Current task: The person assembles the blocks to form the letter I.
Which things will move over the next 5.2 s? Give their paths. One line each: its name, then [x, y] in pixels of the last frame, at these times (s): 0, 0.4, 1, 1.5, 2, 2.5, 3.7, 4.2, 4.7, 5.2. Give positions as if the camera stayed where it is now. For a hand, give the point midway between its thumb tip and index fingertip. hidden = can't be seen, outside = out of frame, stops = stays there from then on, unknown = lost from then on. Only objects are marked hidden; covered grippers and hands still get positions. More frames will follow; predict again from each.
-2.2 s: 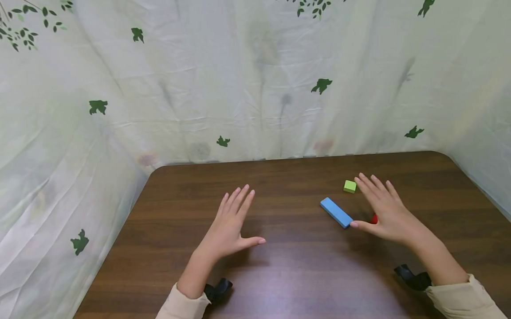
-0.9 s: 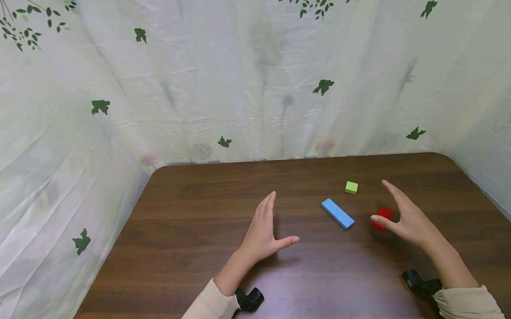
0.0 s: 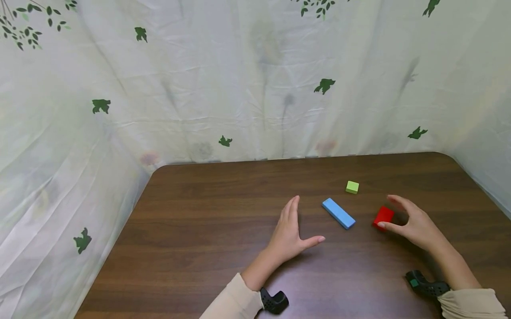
long blue block: [339, 214] [339, 214] [339, 214] [340, 213] [340, 212] [340, 212] [331, 209] [313, 209] [303, 213] [300, 223]

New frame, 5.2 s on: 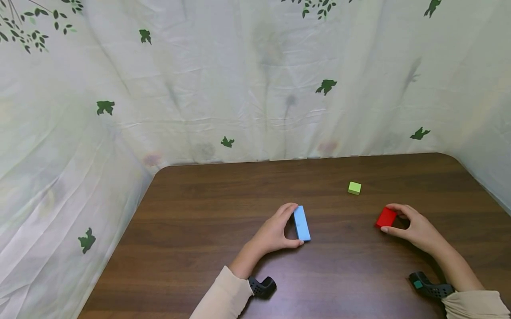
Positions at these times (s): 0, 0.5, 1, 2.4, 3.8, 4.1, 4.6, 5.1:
red rectangular block: [386, 218] [386, 218] [386, 218] [383, 215] [355, 222] [348, 227] [338, 235] [329, 244]

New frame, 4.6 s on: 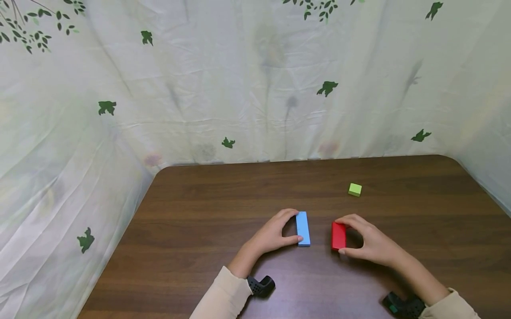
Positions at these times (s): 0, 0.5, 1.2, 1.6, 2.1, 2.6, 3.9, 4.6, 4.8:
red rectangular block: [339, 237] [330, 245] [321, 257] [316, 262] [311, 264] [309, 266] [307, 261] stops
right hand: [329, 236] [319, 245] [310, 256] [306, 261] [301, 264] [298, 265] [299, 263] stops

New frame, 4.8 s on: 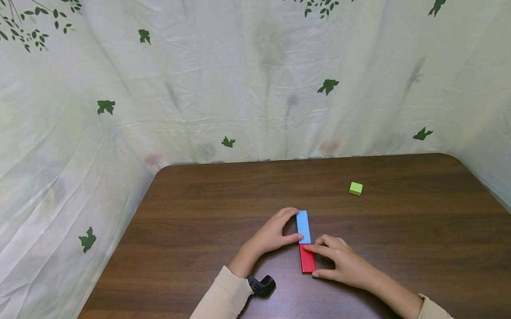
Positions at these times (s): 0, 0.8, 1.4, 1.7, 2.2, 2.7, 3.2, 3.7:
left hand: [293, 223] [293, 232] [295, 238] stops
right hand: [300, 261] [300, 261] [300, 260] [302, 253] [304, 236] [313, 211] [328, 192] [339, 182]

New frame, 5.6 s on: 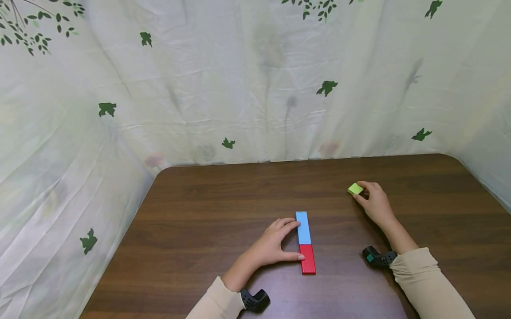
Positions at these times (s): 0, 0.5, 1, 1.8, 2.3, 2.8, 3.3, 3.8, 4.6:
small lime green block: [355, 190] [354, 188] [351, 186] [341, 185] [333, 186] [324, 188] [316, 189] [310, 192] [303, 197]
right hand: [349, 189] [347, 188] [344, 186] [335, 185] [326, 187] [317, 187] [310, 189] [303, 191] [296, 197]

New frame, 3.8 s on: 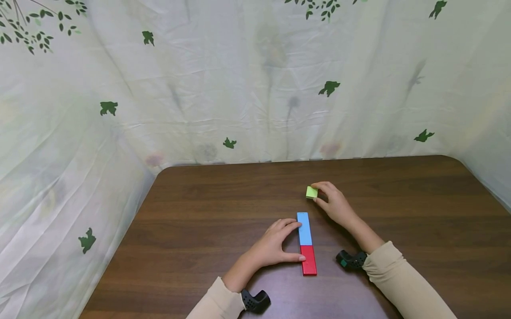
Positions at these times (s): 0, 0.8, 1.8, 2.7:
small lime green block: [311, 192] [304, 198] [301, 202] [301, 203]
right hand: [305, 192] [298, 197] [293, 201] [294, 201]

